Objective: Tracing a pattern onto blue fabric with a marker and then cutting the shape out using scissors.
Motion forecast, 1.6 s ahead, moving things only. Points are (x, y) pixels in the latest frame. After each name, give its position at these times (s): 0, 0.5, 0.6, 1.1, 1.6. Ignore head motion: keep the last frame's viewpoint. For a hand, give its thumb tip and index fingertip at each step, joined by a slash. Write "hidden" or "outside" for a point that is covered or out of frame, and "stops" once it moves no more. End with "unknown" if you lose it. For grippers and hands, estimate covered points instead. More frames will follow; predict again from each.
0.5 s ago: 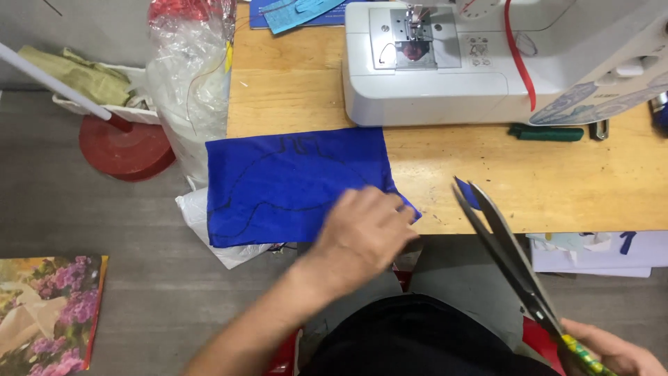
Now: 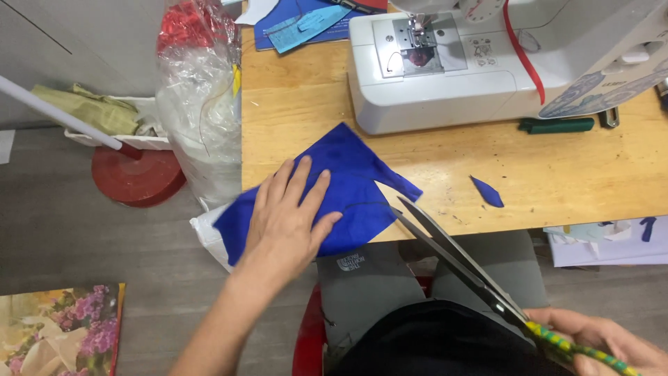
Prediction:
blue fabric with traced pattern: (318, 198) (298, 192) (293, 190) (288, 186) (290, 182)
large scissors with green-yellow handles: (499, 305) (487, 278) (495, 283) (422, 247) (417, 249)
left hand: (338, 214)/(326, 173) (331, 224)/(328, 206) (327, 217)/(325, 204) (318, 211)/(320, 200) (319, 208)/(319, 199)
right hand: (571, 358)/(503, 314) (555, 318)/(504, 301) (560, 326)/(515, 303) (459, 284)/(424, 277) (439, 298)/(423, 288)

